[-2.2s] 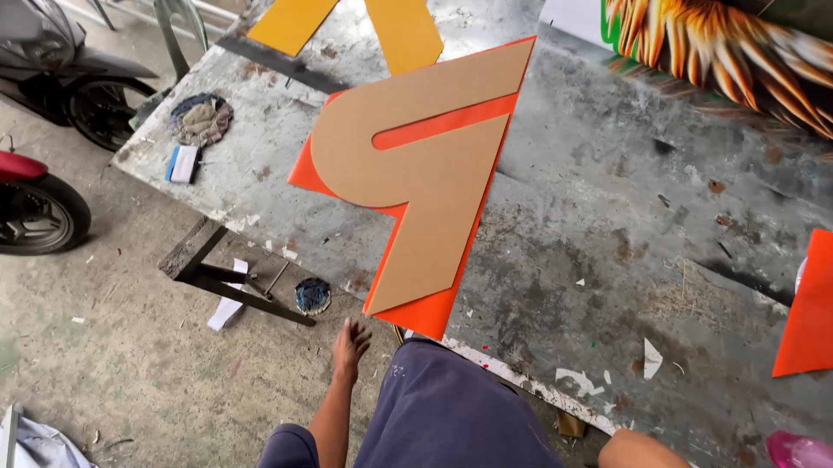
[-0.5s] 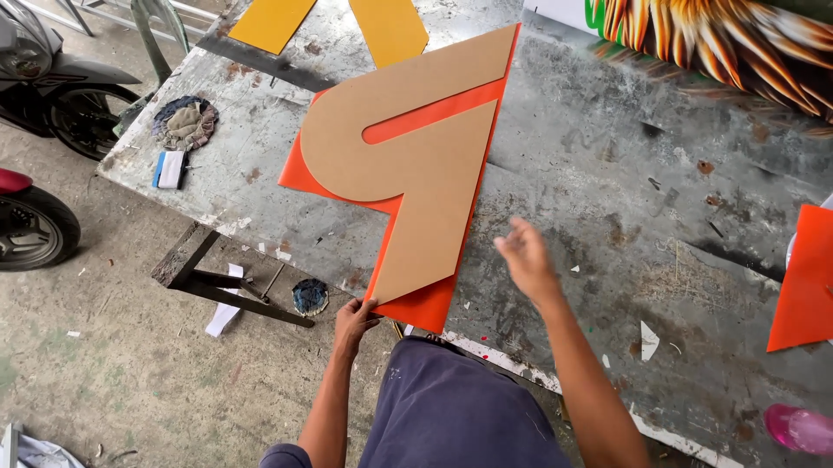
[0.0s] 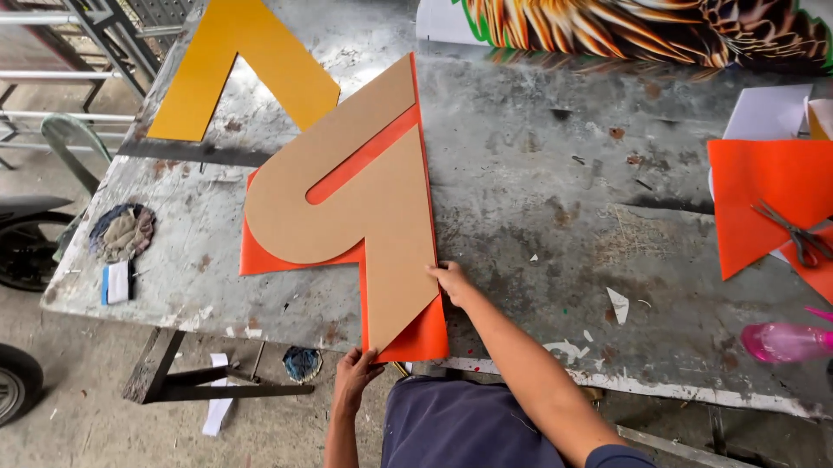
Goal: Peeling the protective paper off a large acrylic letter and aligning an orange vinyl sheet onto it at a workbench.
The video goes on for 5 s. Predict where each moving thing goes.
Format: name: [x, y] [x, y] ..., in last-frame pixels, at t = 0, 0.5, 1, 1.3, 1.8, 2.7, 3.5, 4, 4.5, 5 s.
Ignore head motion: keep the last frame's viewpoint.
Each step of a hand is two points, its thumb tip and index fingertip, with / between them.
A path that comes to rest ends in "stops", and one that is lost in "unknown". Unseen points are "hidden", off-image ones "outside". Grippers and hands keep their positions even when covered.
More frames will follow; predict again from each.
large acrylic letter with brown paper backing: [361, 211] [431, 218] [486, 218] [488, 217] [482, 216] [475, 212] [477, 215] stops
large orange vinyl sheet cut to letter outline: [349, 169] [423, 176] [480, 180] [484, 180] [479, 178] [470, 176] stops
left hand: [374, 346]/[376, 347] [444, 369]/[444, 368] [411, 255]/[394, 234] [414, 247]/[387, 219] [405, 246]/[388, 215] [409, 240]/[383, 209] [408, 243]/[382, 212] [400, 238]/[373, 211] [380, 214]/[370, 215] [380, 222]/[373, 215]
right hand: [425, 265]/[431, 268] [500, 291]/[500, 286] [497, 311]/[553, 288] [488, 319]/[551, 292] [483, 319]/[543, 289] [506, 321]/[541, 296] [507, 327]/[538, 301] [508, 329]/[535, 302] [523, 319]/[547, 299] [527, 313]/[551, 295]

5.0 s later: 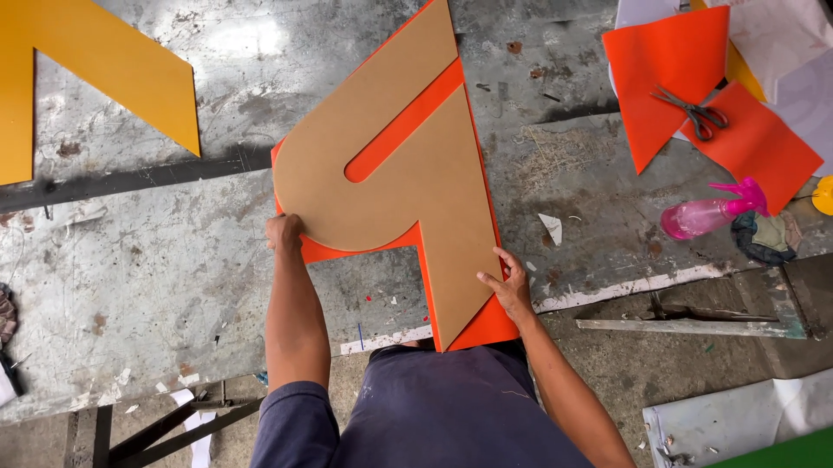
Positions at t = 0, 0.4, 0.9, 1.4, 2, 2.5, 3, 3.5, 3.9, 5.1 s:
right hand: [473, 270]/[492, 244] [474, 270]/[492, 244] [475, 271]/[492, 246] [500, 296]/[518, 284] [495, 281]/[511, 267] [495, 280]/[506, 269] [495, 280]/[506, 266] stops

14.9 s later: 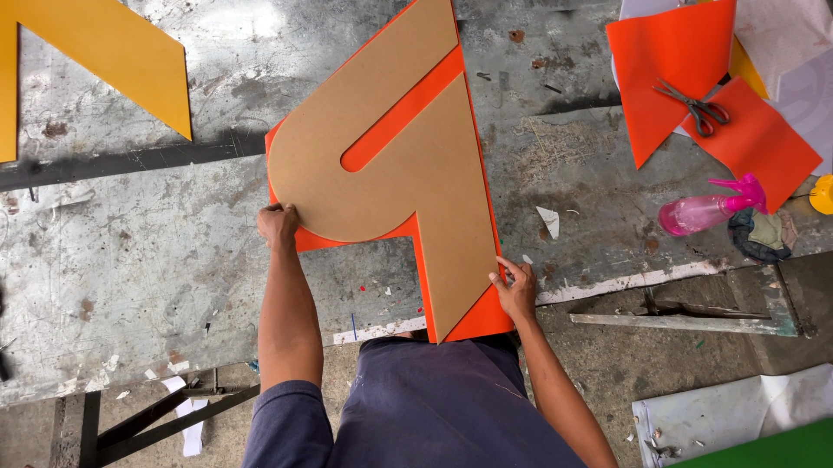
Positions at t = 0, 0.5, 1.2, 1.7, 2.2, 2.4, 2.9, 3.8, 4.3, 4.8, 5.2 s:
left hand: [293, 204]/[283, 205] [292, 203]/[282, 205] [292, 203]/[283, 205] [292, 204]/[283, 205] [292, 204]/[283, 205] [292, 204]/[282, 205] [292, 204]/[283, 205] [292, 204]/[283, 206] [292, 209]/[273, 207] [317, 213]/[292, 198] [313, 222]/[287, 203]

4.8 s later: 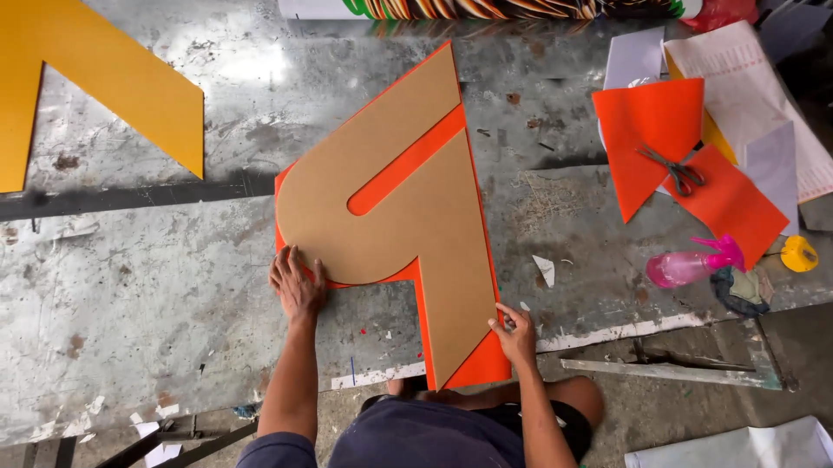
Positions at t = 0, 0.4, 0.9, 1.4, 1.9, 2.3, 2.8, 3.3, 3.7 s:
left hand: [318, 257]/[295, 243] [313, 265]/[289, 247] [303, 269]/[284, 248] stops

